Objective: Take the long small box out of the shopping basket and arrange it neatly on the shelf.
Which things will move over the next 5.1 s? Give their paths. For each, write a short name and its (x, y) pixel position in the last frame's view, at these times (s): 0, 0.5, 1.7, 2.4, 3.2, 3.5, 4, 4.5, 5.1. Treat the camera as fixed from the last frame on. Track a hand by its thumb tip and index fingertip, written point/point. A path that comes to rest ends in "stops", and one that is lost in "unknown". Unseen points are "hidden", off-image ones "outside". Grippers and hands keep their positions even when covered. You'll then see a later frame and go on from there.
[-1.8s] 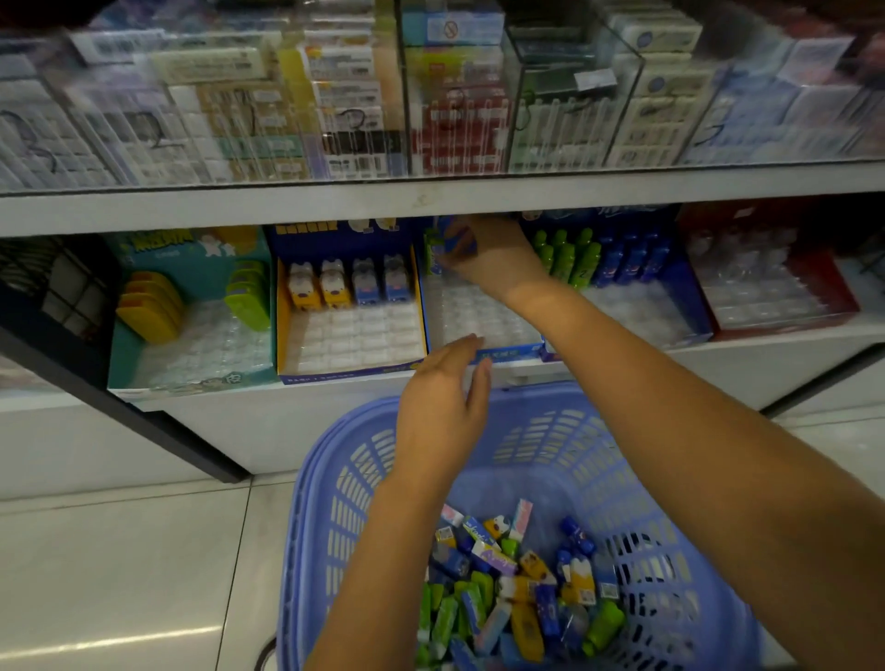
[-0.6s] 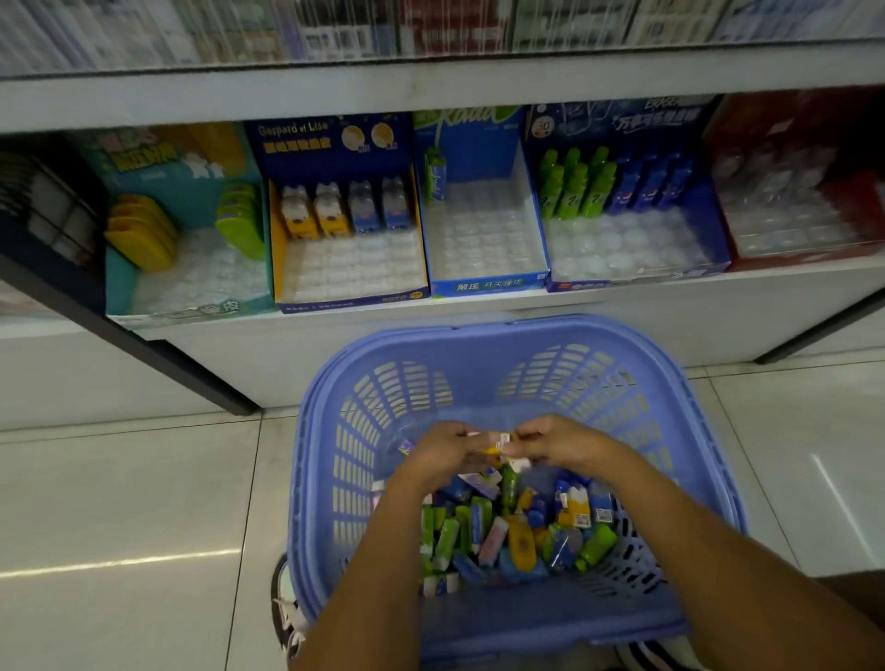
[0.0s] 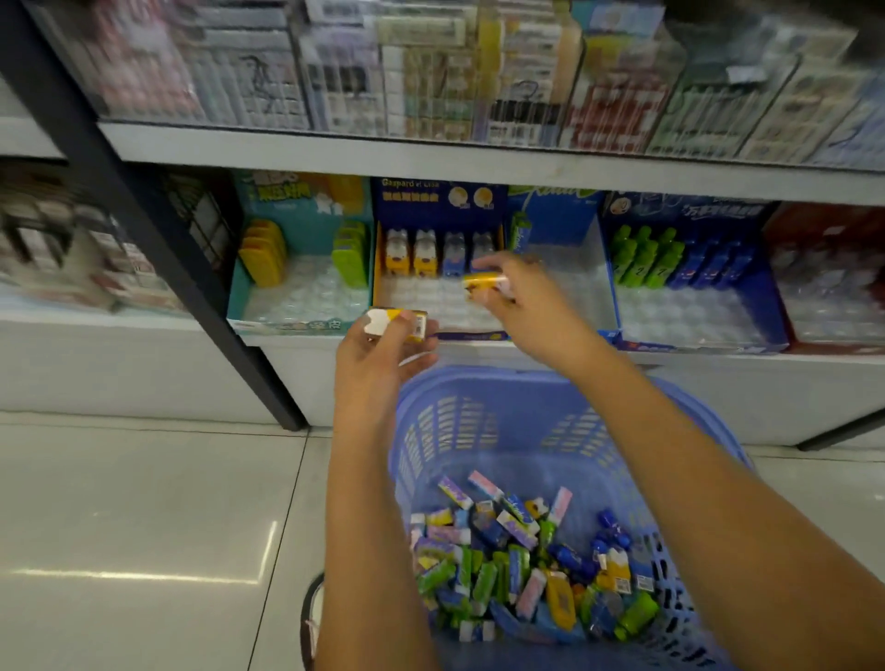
yellow and white small bottle: (488, 284) (397, 269) stops
yellow and white small bottle: (396, 324) (360, 324) (422, 265) stops
blue and clear small bottle: hidden hidden hidden hidden hidden hidden (584, 497) (480, 267) (457, 269)
blue and clear small bottle: hidden hidden hidden hidden hidden hidden (510, 458) (456, 346) (447, 328)
left hand: (409, 314)/(415, 315) (365, 323)/(375, 310) (466, 348)/(436, 308) (465, 350)/(439, 311) (492, 529)/(491, 521) (488, 545)/(480, 522) (515, 458)/(504, 464) (463, 343)/(456, 346) (451, 331)/(449, 323)
right hand: (471, 293)/(467, 268) (398, 261)/(395, 249) (427, 265)/(425, 248) (431, 261)/(423, 243) (607, 553)/(621, 561) (618, 624)/(614, 593) (582, 514)/(576, 509) (482, 268)/(487, 250) (458, 260)/(455, 244)

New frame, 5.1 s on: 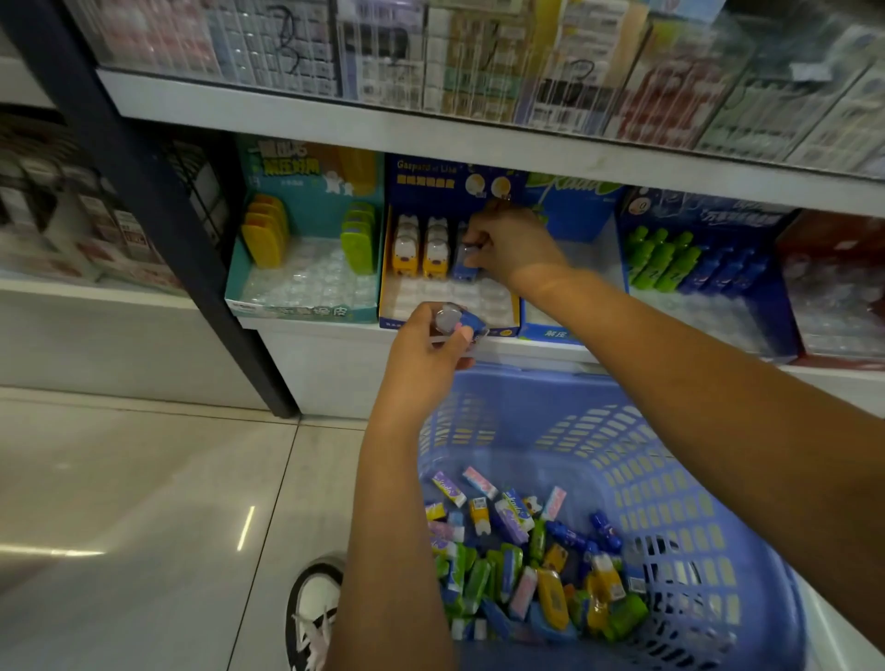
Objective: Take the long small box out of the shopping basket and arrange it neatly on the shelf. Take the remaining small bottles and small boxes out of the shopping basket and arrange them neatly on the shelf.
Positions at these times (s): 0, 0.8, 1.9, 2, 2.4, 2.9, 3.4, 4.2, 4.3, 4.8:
blue and clear small bottle: (458, 321) (501, 250) (496, 261) stops
green and blue long small box: hidden hidden hidden hidden hidden hidden (567, 480) (559, 235) (547, 236) (535, 241)
left hand: (462, 325)/(460, 317) (513, 344)/(491, 302) (510, 348)/(496, 303) (512, 339)/(507, 306) (507, 509)/(510, 502) (484, 573)/(472, 524) (491, 529)/(486, 520) (487, 310)/(531, 329) (489, 314)/(533, 329) (494, 313)/(528, 308)
right hand: (471, 251)/(468, 235) (505, 243)/(511, 228) (502, 259)/(509, 243) (503, 259)/(503, 239) (550, 521)/(543, 503) (528, 553)/(535, 546) (577, 482)/(567, 471) (578, 235)/(583, 215) (562, 233)/(568, 218) (544, 239)/(542, 229)

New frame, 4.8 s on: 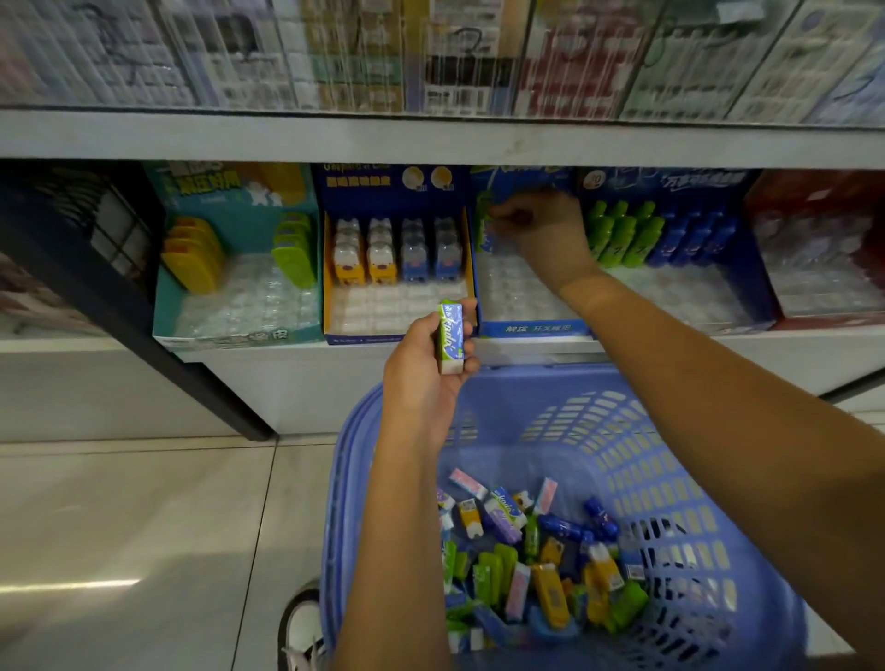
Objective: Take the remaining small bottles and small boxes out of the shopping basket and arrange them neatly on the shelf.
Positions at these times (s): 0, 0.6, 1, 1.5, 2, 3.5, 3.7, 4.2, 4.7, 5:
green and blue long small box: (451, 336) (503, 274) (492, 239) stops
lime green flat case: hidden hidden hidden hidden hidden (316, 255) (291, 268) (292, 279) stops
lime green flat case: hidden hidden hidden hidden hidden (265, 334) (265, 333) (267, 334) (235, 309) (267, 226)
left hand: (445, 316)/(480, 308) (481, 295)/(482, 295) (529, 342)/(512, 294) (531, 336)/(529, 316) (481, 558)/(487, 541) (269, 320)/(281, 325) (271, 324)/(271, 316) (267, 325)/(273, 319) (231, 307)/(222, 298) (269, 306)/(250, 282)
right hand: (496, 227)/(494, 216) (514, 270)/(520, 250) (501, 229)/(506, 219) (513, 251)/(505, 231) (544, 583)/(559, 580) (321, 253)/(316, 216) (300, 269)/(290, 239) (313, 272)/(282, 248) (237, 294)/(220, 265) (272, 223)/(272, 195)

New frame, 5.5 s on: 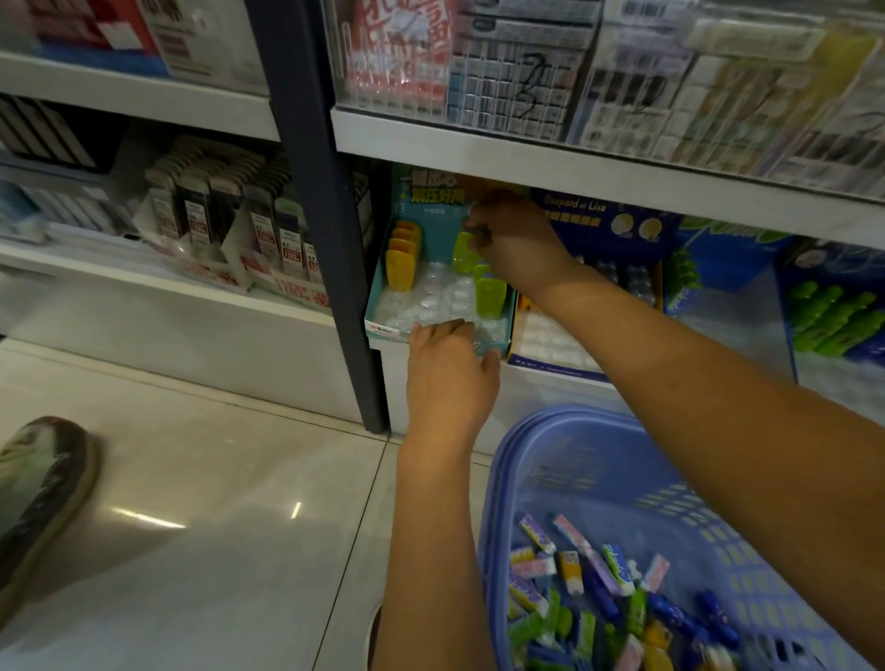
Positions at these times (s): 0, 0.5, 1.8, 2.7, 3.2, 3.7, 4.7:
green and blue long small box: hidden hidden hidden (725, 535) (703, 370) (693, 302) hidden
lime green flat case: hidden hidden hidden (633, 509) (632, 391) (615, 387) (625, 345)
left hand: (489, 339)/(470, 317) (491, 339)/(471, 322) (551, 620)/(550, 587) (639, 481)/(645, 508) (679, 382)/(683, 384) (607, 337)/(643, 370) (627, 366)/(615, 329)
right hand: (479, 229)/(470, 223) (472, 238)/(475, 225) (614, 643)/(596, 631) (742, 530)/(729, 515) (710, 375)/(709, 346) (709, 299)/(711, 282) (651, 319)/(646, 305)

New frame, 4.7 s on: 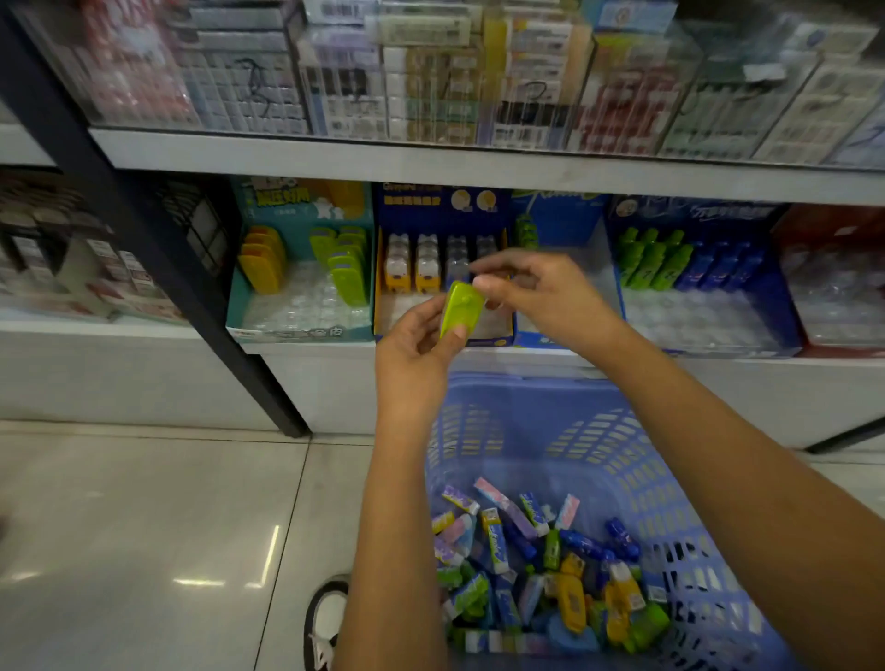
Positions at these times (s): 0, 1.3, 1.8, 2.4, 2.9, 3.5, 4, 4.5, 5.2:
lime green flat case: (462, 310) (330, 264) (321, 260) stops
green and blue long small box: hidden hidden (495, 544) (509, 546) (533, 421) (539, 267) (530, 276) (536, 275) hidden
green and blue long small box: hidden hidden hidden hidden (475, 410) (466, 341) (468, 347) (556, 274) (532, 287)
left hand: (464, 328)/(452, 297) (353, 333)/(338, 311) (484, 481)/(484, 481) (477, 569)/(470, 542) (489, 404)/(487, 413) (463, 319)/(500, 340) (461, 322)/(490, 342) (525, 311)/(527, 304) (535, 354)/(532, 316)
right hand: (475, 283)/(469, 271) (324, 238)/(335, 202) (520, 504)/(510, 492) (519, 561)/(526, 560) (524, 408)/(531, 417) (539, 260)/(549, 248) (535, 275)/(540, 265) (568, 268)/(576, 249) (535, 286)/(539, 275)

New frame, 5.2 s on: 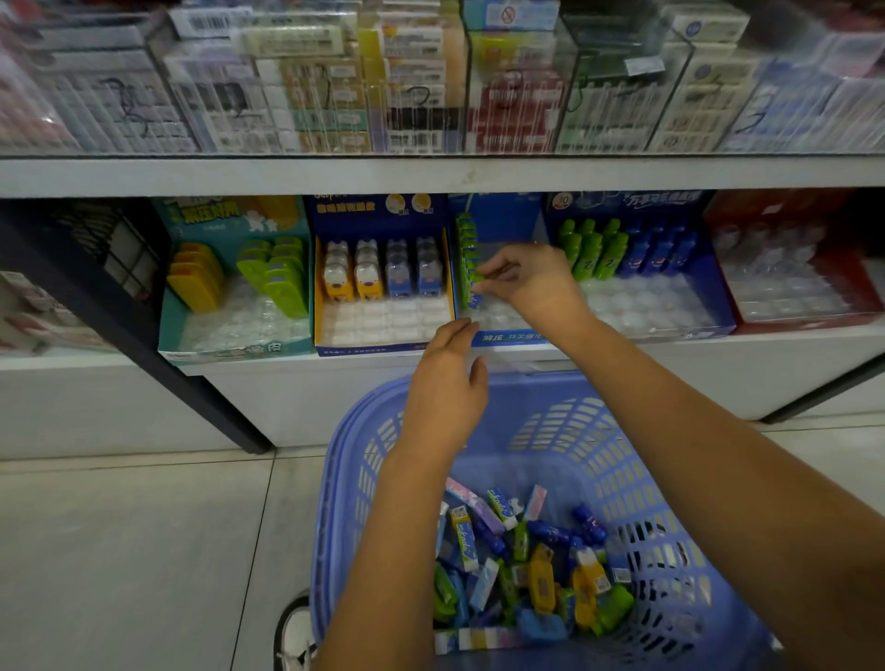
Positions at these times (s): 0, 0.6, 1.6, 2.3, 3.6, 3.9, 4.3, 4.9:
green small bottle: hidden hidden hidden (508, 565) (487, 318) (532, 291) (576, 267) (573, 271)
green small bottle: hidden (523, 543) (482, 547) (458, 492) (443, 351) (454, 348) (486, 365) (526, 345)
left hand: (477, 352)/(473, 314) (461, 532)/(455, 521) (485, 552)/(479, 553) (458, 469)/(462, 482) (480, 341)/(475, 318) (485, 330)/(493, 340) (473, 334)/(501, 344) (517, 329)/(541, 319)
right hand: (475, 285)/(479, 273) (533, 525)/(533, 521) (500, 552)/(492, 532) (515, 543)/(512, 535) (496, 306)/(493, 293) (539, 281)/(547, 269) (576, 266)/(581, 242) (571, 277)/(575, 247)

